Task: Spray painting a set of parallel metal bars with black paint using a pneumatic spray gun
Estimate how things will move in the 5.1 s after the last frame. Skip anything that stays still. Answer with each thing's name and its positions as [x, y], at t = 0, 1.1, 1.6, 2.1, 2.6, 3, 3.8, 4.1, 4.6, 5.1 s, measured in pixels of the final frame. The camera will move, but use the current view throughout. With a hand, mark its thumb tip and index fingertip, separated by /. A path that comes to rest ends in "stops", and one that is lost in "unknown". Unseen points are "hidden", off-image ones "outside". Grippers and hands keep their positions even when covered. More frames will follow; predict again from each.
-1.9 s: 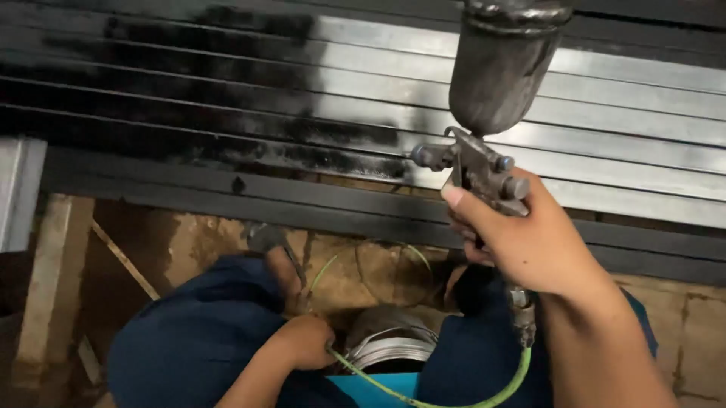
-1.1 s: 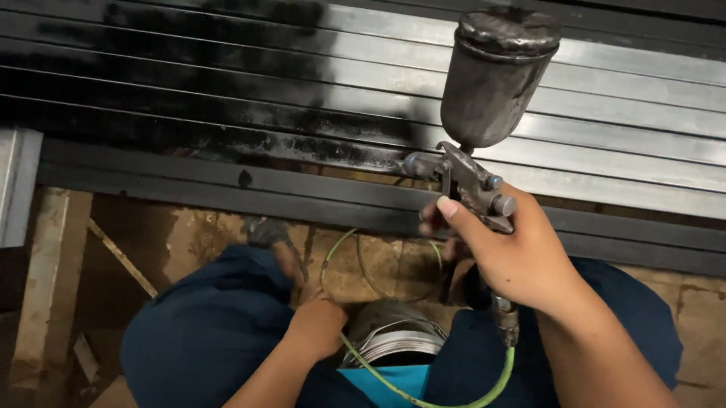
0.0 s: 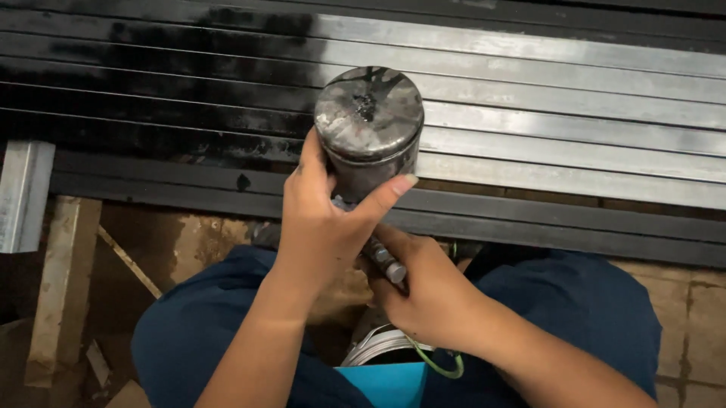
metal spray gun with paint cup: [365, 204] [440, 142] [431, 154] [427, 129] [452, 134] [386, 138] [382, 132] [406, 134] [400, 130] [372, 125]
green air hose: [429, 360] [383, 304] [390, 309] [387, 292] [424, 349] [425, 348] [423, 351] [430, 355] [430, 353] [427, 349]
left hand: [406, 180]/[347, 116] [469, 304]/[474, 298] [478, 297]/[480, 289] [462, 289]/[457, 276] [427, 356]/[424, 357] [423, 358]/[407, 357] [424, 366]/[399, 361] stops
right hand: [377, 275]/[344, 242] [421, 160]/[449, 138] [401, 161]/[404, 120] [402, 141]/[405, 95] [431, 148]/[436, 109] [360, 147]/[362, 110] [364, 145]/[361, 107] [390, 150]/[386, 111] [384, 145]/[381, 106] [353, 137]/[351, 98]

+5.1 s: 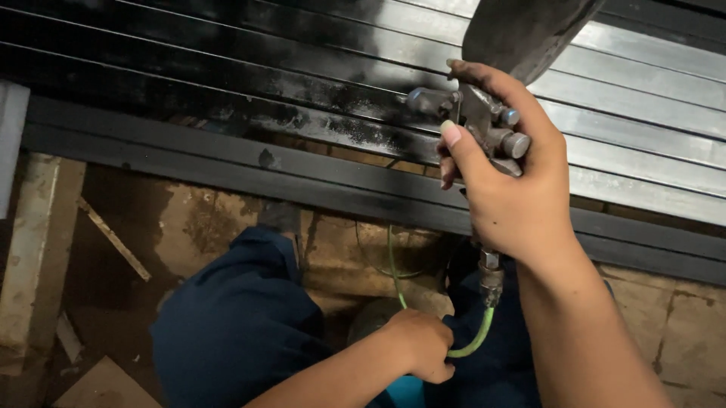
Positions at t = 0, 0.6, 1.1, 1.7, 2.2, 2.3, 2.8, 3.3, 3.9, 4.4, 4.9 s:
metal spray gun with paint cup: [476, 110] [491, 115] [492, 103] [449, 82] [458, 86] [465, 89] [513, 96] [523, 90] [529, 90] [527, 92] [520, 91]
left hand: [458, 371]/[424, 362] [458, 375]/[423, 365] [460, 372]/[429, 364] [458, 366]/[441, 350] [456, 366]/[430, 358] [457, 364]/[433, 353] [462, 364]/[434, 353] [462, 360]/[436, 351] [463, 360]/[432, 354] stops
right hand: [449, 122]/[452, 73] [465, 128]/[466, 80] [464, 119]/[467, 68] [424, 98]/[426, 47] [435, 100]/[431, 52] [440, 106]/[439, 53] [487, 111]/[492, 59] [495, 105]/[500, 55] [504, 107]/[509, 56] [503, 110]/[506, 60] [495, 109]/[498, 60]

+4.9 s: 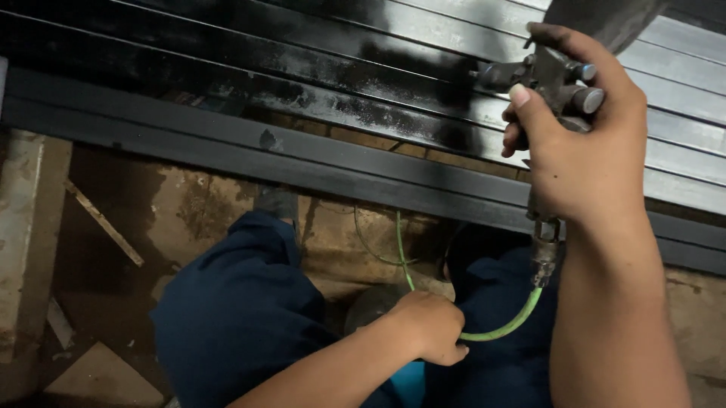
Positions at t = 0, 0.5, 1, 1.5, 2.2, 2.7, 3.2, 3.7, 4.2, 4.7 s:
metal spray gun with paint cup: [550, 71] [542, 61] [522, 56] [500, 49] [478, 31] [486, 36] [513, 46] [549, 62] [539, 55] [501, 42]
green air hose: [465, 337] [465, 333] [463, 333] [460, 330] stops
left hand: [469, 352]/[435, 347] [467, 350]/[439, 343] [466, 350]/[439, 340] [465, 348]/[440, 340] [462, 344]/[442, 334] [461, 344]/[444, 328] [462, 345]/[437, 336] stops
right hand: [522, 90]/[529, 37] [510, 80]/[521, 23] [488, 71]/[505, 18] [466, 66]/[491, 18] [447, 49]/[461, 9] [457, 54]/[470, 11] [481, 66]/[508, 14] [516, 78]/[528, 24] [503, 70]/[524, 27] [470, 63]/[485, 21]

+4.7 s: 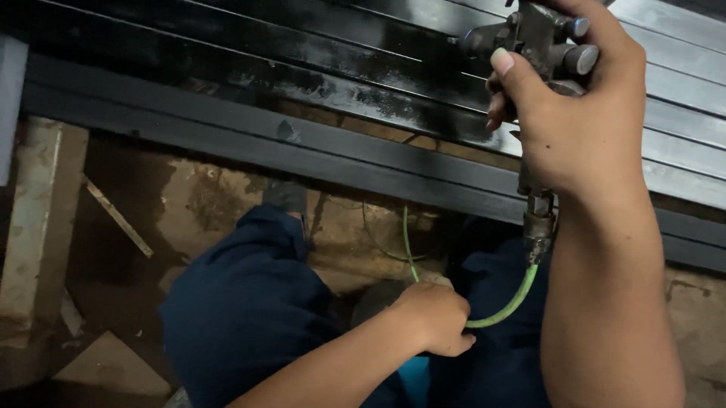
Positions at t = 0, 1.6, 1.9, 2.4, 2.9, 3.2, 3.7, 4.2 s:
metal spray gun with paint cup: [537, 33] [641, 69] [722, 77] [629, 89] [603, 75] [584, 57] [546, 44] [504, 33]
green air hose: [471, 324] [482, 336] [482, 314] [458, 290] [438, 269] [427, 258] [471, 304] [463, 295]
left hand: [475, 340]/[449, 330] [484, 339]/[455, 336] [487, 308]/[450, 314] unknown
right hand: [503, 54]/[521, 10] [599, 85]/[628, 19] [685, 84]/outside [609, 103]/[630, 77] [576, 88]/[590, 50] [554, 69]/[568, 31] [518, 57]/[526, 10] [474, 46]/outside

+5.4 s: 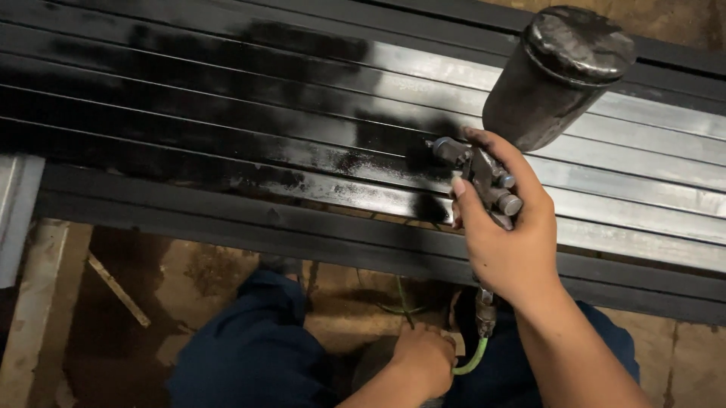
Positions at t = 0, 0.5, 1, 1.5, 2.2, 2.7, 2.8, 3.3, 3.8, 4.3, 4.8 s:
metal spray gun with paint cup: [482, 169] [508, 164] [485, 159] [454, 151] [464, 147] [495, 148] [504, 147] [505, 143] [485, 140] [500, 137] [482, 138]
right hand: [457, 181]/[467, 138] [479, 181]/[495, 136] [456, 174]/[470, 130] [426, 167]/[434, 120] [440, 158]/[447, 116] [466, 160]/[478, 114] [476, 160]/[486, 112] [473, 155]/[486, 111] [454, 153]/[465, 105] [473, 152]/[481, 104] [451, 153]/[462, 105]

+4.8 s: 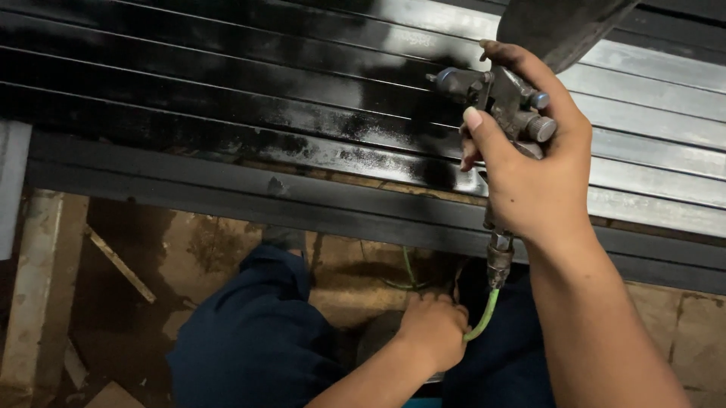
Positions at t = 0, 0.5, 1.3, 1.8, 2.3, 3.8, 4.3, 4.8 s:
metal spray gun with paint cup: [506, 92] [479, 91] [489, 88] [469, 96] [484, 80] [520, 80] [517, 80] [503, 77]
right hand: [471, 109]/[485, 54] [444, 108]/[457, 51] [458, 108]/[469, 51] [430, 116]/[446, 56] [453, 91]/[467, 39] [491, 96]/[505, 41] [483, 98]/[497, 39] [468, 95]/[481, 33]

